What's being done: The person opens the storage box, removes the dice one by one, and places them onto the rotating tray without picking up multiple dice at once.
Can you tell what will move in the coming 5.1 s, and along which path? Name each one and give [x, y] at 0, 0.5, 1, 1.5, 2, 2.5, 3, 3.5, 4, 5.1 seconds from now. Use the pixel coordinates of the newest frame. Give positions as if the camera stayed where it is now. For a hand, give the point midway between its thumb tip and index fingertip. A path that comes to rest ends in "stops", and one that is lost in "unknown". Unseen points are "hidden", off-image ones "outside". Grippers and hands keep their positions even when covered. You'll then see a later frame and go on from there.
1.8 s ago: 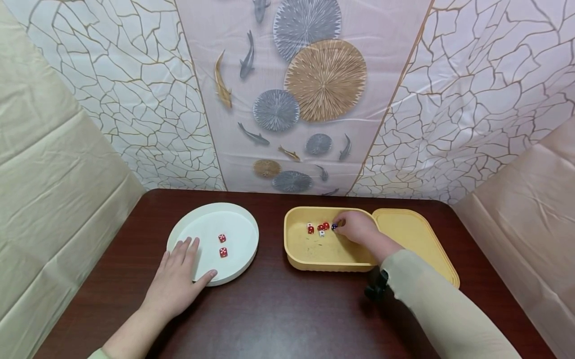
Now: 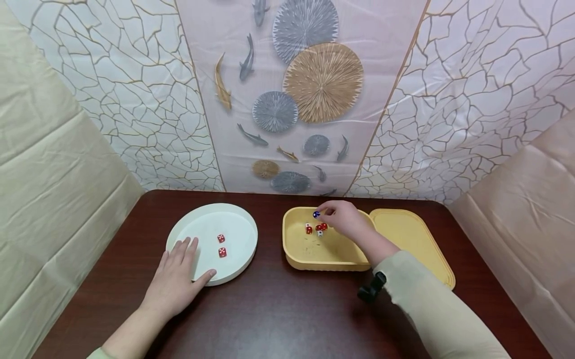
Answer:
blue die: [316, 214] [290, 215] [254, 227] [228, 238] [216, 253] [216, 264] stops
right hand: [322, 215] [295, 216] [261, 229] [236, 239] [225, 253] [225, 262] [224, 264] [226, 257] [244, 235] [330, 224]

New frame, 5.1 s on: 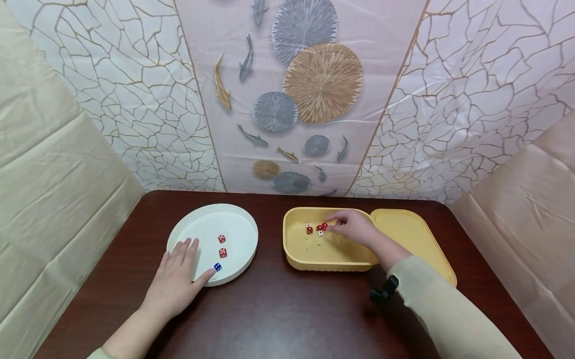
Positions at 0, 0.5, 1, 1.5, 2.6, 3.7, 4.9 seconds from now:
red die: [324, 226] [324, 226] [324, 226] [325, 227] [326, 227] [325, 216] [250, 220]
right hand: [330, 224] [332, 224] [329, 225] [331, 227] [331, 228] [329, 217] [256, 221]

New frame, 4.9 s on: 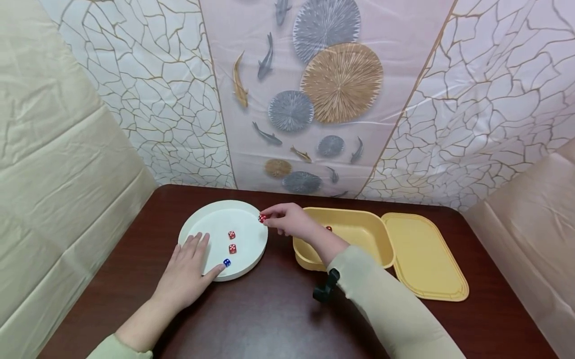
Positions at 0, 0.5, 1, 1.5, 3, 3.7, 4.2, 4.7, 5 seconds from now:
red die: [262, 218] [245, 229] [243, 244] [242, 252] stops
right hand: [268, 219] [251, 230] [249, 244] [250, 253] [279, 223] [337, 227] [343, 228] [338, 226] [334, 227]

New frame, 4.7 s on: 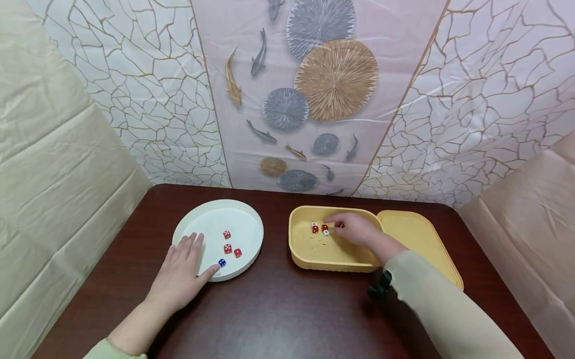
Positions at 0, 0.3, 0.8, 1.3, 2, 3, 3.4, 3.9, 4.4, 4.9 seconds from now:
red die: [324, 227] [324, 227] [325, 228] [328, 229] [331, 224] [290, 213] [262, 214] [244, 224] [236, 235] [236, 240]
right hand: [334, 225] [330, 225] [331, 226] [333, 228] [337, 223] [295, 212] [269, 215] [251, 224] [242, 234] [242, 240]

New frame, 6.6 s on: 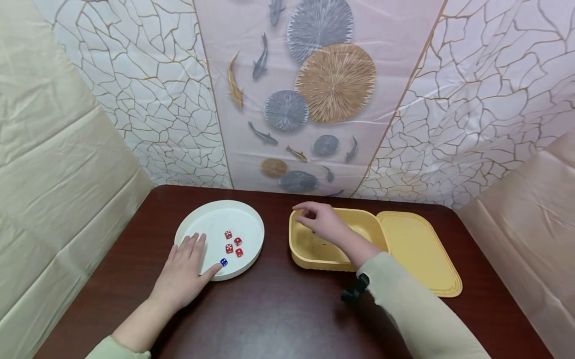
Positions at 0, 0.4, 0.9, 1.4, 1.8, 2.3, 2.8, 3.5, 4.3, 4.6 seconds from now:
white die: [325, 234] [325, 234] [325, 234] [325, 234] [325, 235] [325, 236] [323, 230] [308, 216] [269, 212] [257, 213]
right hand: [299, 214] [327, 220] [333, 228] [330, 233] [329, 234] [328, 234] [328, 228] [312, 216] [274, 212] [262, 213]

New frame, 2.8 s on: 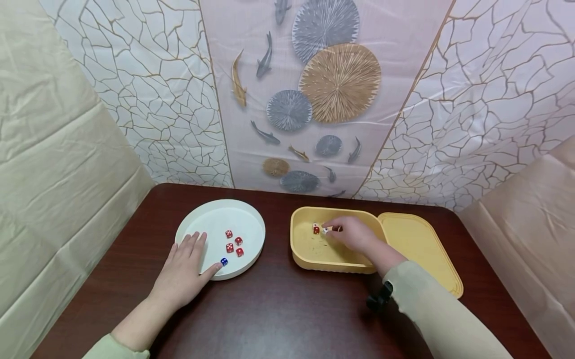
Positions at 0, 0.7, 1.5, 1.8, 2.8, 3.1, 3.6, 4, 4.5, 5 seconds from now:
white die: [324, 230] [310, 217] [271, 212] [258, 213] [239, 229] stops
right hand: [330, 229] [314, 217] [276, 212] [264, 213] [244, 230] [245, 232] [244, 230] [245, 223] [261, 216] [293, 216]

